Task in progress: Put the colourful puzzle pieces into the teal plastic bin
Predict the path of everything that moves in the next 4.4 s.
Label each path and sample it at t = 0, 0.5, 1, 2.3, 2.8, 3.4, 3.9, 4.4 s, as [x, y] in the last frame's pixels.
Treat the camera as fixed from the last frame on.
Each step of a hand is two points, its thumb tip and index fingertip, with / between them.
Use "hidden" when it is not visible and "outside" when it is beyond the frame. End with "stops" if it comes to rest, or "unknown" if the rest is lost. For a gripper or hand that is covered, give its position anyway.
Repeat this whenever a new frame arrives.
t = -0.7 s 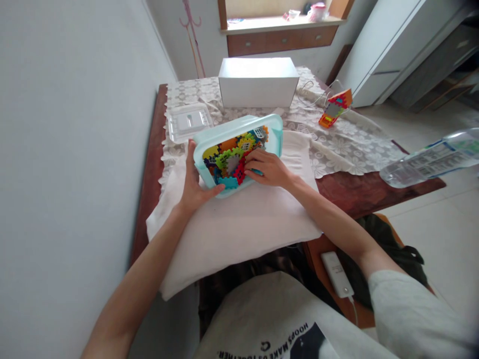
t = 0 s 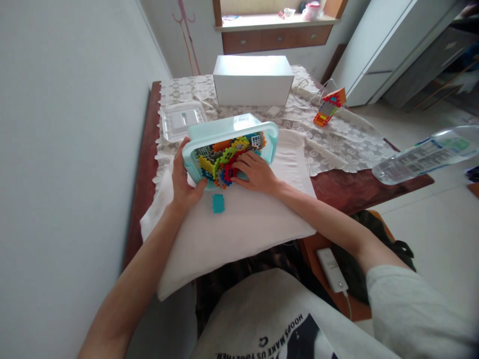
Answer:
teal plastic bin: [230, 150] [230, 150] [231, 147] [229, 141] [226, 138] [226, 139] [229, 133] [232, 135]
pile of colourful puzzle pieces: [227, 162] [228, 165] [231, 167] [231, 174] [229, 169] [231, 171] [233, 173] [232, 177]
left hand: [212, 181]/[188, 145] [214, 182]/[186, 148] [211, 177]/[186, 154] [197, 162]/[184, 158] [195, 160]/[183, 143] [197, 166]/[181, 148] [206, 175]/[191, 162] [209, 172]/[193, 166]
right hand: [232, 179]/[232, 169] [230, 183]/[225, 166] [230, 202]/[220, 192] [230, 195]/[223, 190] [232, 200]/[223, 196] [223, 201]/[208, 188] [227, 186]/[214, 167] [234, 186]/[223, 164]

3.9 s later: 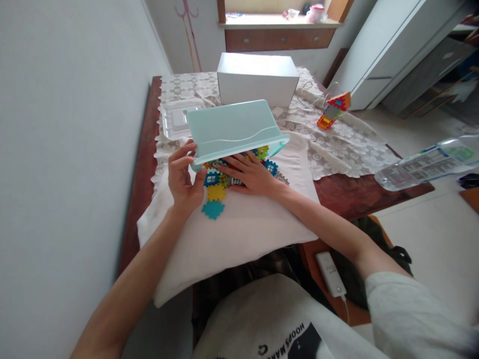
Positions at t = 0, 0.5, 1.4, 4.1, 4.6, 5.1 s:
teal plastic bin: [235, 134] [237, 135] [241, 152] [239, 159] [237, 161] [238, 164]
pile of colourful puzzle pieces: [235, 175] [234, 179] [234, 191] [246, 202] stops
left hand: [209, 177]/[194, 162] [211, 173]/[195, 167] [212, 174]/[199, 184] [225, 200]/[193, 142] [223, 195]/[192, 142] [221, 194]/[189, 144]
right hand: [229, 187]/[216, 167] [235, 187]/[225, 165] [233, 194]/[223, 185] unknown

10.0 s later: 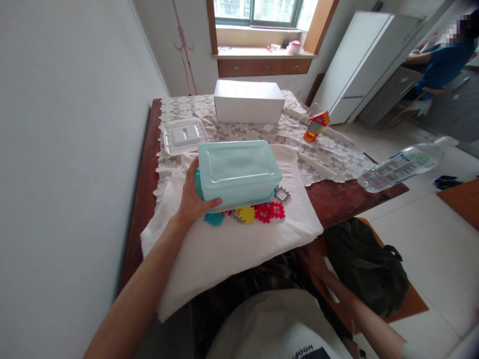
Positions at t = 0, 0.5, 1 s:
right hand: [297, 248]/[297, 244] [273, 251]/[273, 241] [280, 250]/[278, 244]

